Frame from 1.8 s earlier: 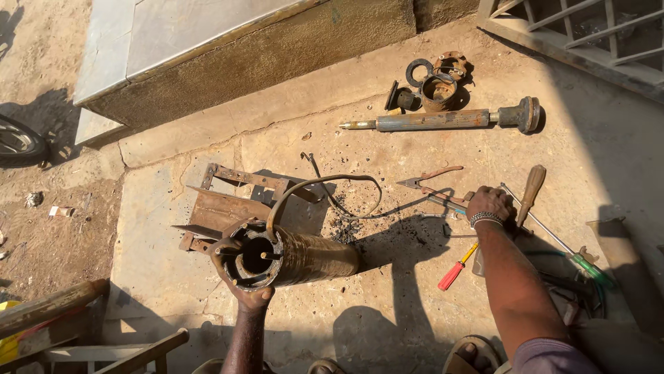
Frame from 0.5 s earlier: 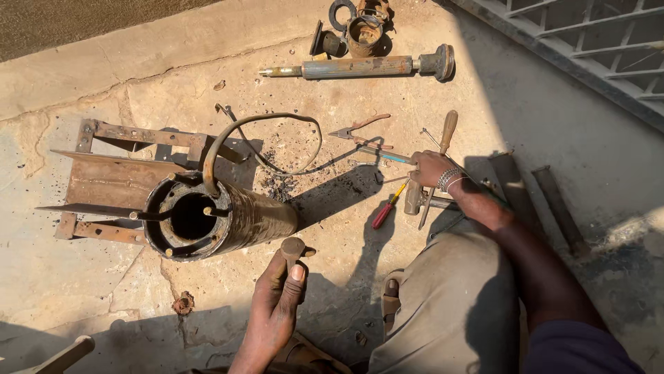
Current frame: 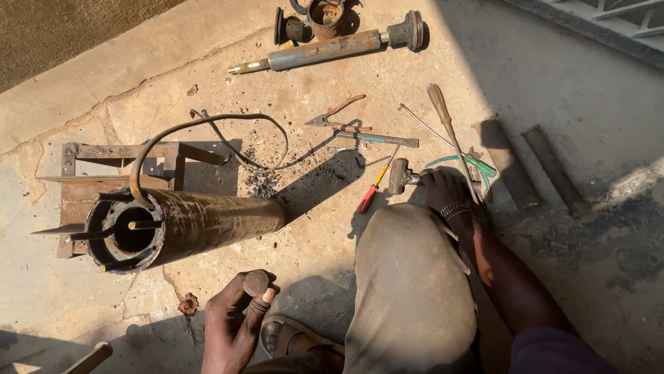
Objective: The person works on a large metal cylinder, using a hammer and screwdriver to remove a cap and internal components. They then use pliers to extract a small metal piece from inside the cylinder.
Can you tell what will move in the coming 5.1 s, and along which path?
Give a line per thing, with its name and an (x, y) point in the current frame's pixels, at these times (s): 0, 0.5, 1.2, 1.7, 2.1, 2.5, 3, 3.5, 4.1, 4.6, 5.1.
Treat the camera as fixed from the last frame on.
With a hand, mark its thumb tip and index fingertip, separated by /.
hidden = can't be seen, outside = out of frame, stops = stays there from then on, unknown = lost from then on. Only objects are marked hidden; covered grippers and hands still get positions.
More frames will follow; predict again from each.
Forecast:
hammer: (403, 177) (375, 146) hidden hidden hidden hidden outside outside outside outside outside
round-headed metal punch: (256, 283) outside outside (10, 84) (2, 88) (27, 93) (53, 83) (4, 111) (15, 134) outside outside
left hand: (271, 288)/(271, 278) outside (70, 84)/(12, 41) (82, 93)/(32, 44) (89, 93)/(30, 44) (115, 101)/(63, 50) (132, 97)/(87, 47) (103, 115)/(56, 59) (103, 139)/(62, 83) (80, 154)/(27, 106) (61, 100)/outside
right hand: (412, 180)/(412, 167) (394, 122)/(395, 110) outside outside outside outside outside outside outside outside outside

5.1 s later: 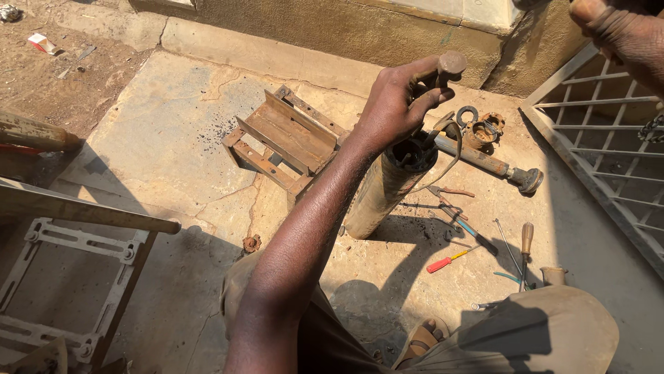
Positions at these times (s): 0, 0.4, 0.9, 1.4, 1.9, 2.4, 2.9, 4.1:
large metal cylinder with cable: (387, 185) (387, 185) (387, 185) (387, 185) (387, 185) (392, 170) (382, 173) (389, 171)
hammer: (534, 3) (606, 63) (536, 96) (467, 251) (458, 256) stops
round-headed metal punch: (447, 73) (444, 79) (451, 101) (412, 274) (443, 266) stops
long rusty pliers: (444, 195) (444, 195) (444, 195) (444, 195) (439, 196) (448, 195) hidden (436, 126)
left hand: (440, 91)/(445, 57) (442, 98)/(441, 67) (466, 84)/(467, 58) (428, 257)/(417, 258) (465, 267)/(467, 230) (421, 183)/(366, 154) (390, 201)/(380, 123) (435, 186)/(390, 132)
right hand: (559, 23)/(564, 23) (552, 35)/(553, 20) (514, 125)/(516, 111) (472, 260)/(458, 240) (435, 216)/(443, 196) (436, 192)/(441, 181) unknown

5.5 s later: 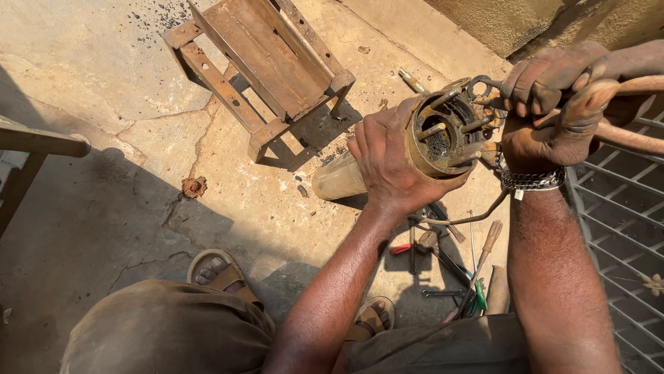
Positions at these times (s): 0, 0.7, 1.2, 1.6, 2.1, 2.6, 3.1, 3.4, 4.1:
long rusty pliers: (571, 112) (558, 103) (564, 105) (559, 108) (564, 112) (547, 81) (572, 108) (560, 104) (548, 84)
right hand: (612, 98)/(555, 94) (542, 102)/(544, 76) (549, 112)/(549, 77) (544, 113)/(547, 80) (559, 114)/(554, 86) (600, 54)/(540, 75) (592, 104)/(564, 83) (579, 100)/(547, 88) (594, 49)/(537, 80)

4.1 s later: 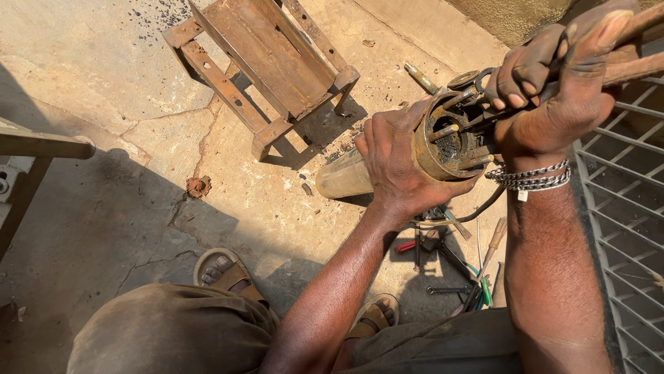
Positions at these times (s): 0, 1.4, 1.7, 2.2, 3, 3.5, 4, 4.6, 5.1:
long rusty pliers: (560, 83) (573, 89) (568, 106) (576, 111) (571, 101) (570, 99) (567, 98) (567, 106) (579, 94)
right hand: (610, 47)/(548, 78) (628, 47)/(567, 76) (639, 77)/(573, 91) (568, 111)/(543, 115) (634, 59)/(577, 73) (583, 90)/(558, 90) (594, 69)/(559, 96) (615, 72)/(565, 78) (592, 77)/(560, 86)

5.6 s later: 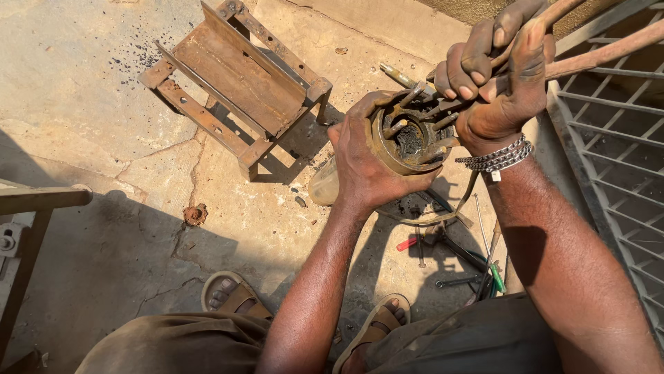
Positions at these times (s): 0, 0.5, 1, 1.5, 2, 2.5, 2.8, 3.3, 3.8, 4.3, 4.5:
large metal cylinder with cable: (392, 143) (384, 140) (381, 144) (377, 138) (380, 131) (386, 140) (385, 139) stops
long rusty pliers: (508, 71) (654, 75) (594, 60) (594, 86) (542, 134) (425, 82) (439, 67) (454, 82) (429, 65) (436, 67) (488, 75)
left hand: (439, 165)/(388, 96) (405, 178)/(373, 94) (399, 187)/(361, 106) (397, 182)/(358, 100) (408, 168)/(371, 88) (429, 172)/(386, 88) (429, 173)/(388, 91) (427, 172)/(387, 91) (430, 170)/(390, 91) (426, 173)/(388, 92) (425, 172)/(386, 91)
right hand: (557, 41)/(509, 55) (510, 91)/(502, 72) (507, 120)/(484, 111) (562, 65)/(508, 62) (480, 106)/(459, 83) (462, 23)/(457, 66) outside/(463, 54) (454, 40)/(451, 45) (456, 9)/(449, 54) outside/(484, 28) (547, 10)/(529, 39)

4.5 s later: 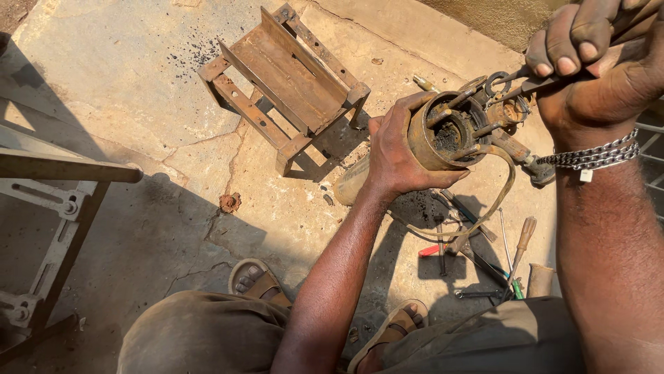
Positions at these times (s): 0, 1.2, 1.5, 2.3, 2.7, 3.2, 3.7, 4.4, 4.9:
large metal cylinder with cable: (421, 139) (415, 150) (403, 164) stops
long rusty pliers: (550, 75) (485, 247) (482, 274) stops
green-handled screwdriver: (514, 278) (514, 278) (514, 278) (507, 304) (635, 346) (626, 211) (374, 150) outside outside
flat chisel with blue paint: (470, 216) (470, 216) (470, 216) (470, 216) (470, 216) (470, 216) (442, 206) (543, 192) outside
left hand: (462, 175)/(432, 96) (389, 151)/(349, 98) (384, 231)/(359, 208) (377, 271)/(372, 249) (529, 268)/(540, 232) (582, 207)/(577, 170) (452, 112)/(424, 144) outside outside
right hand: (601, 25)/(578, 52) (461, 254)/(484, 225) (465, 237)/(475, 225) (503, 315)/(505, 315) (579, 333)/(591, 337) (489, 267)/(494, 262) (446, 226)/(453, 219) (531, 195)/(527, 186) outside

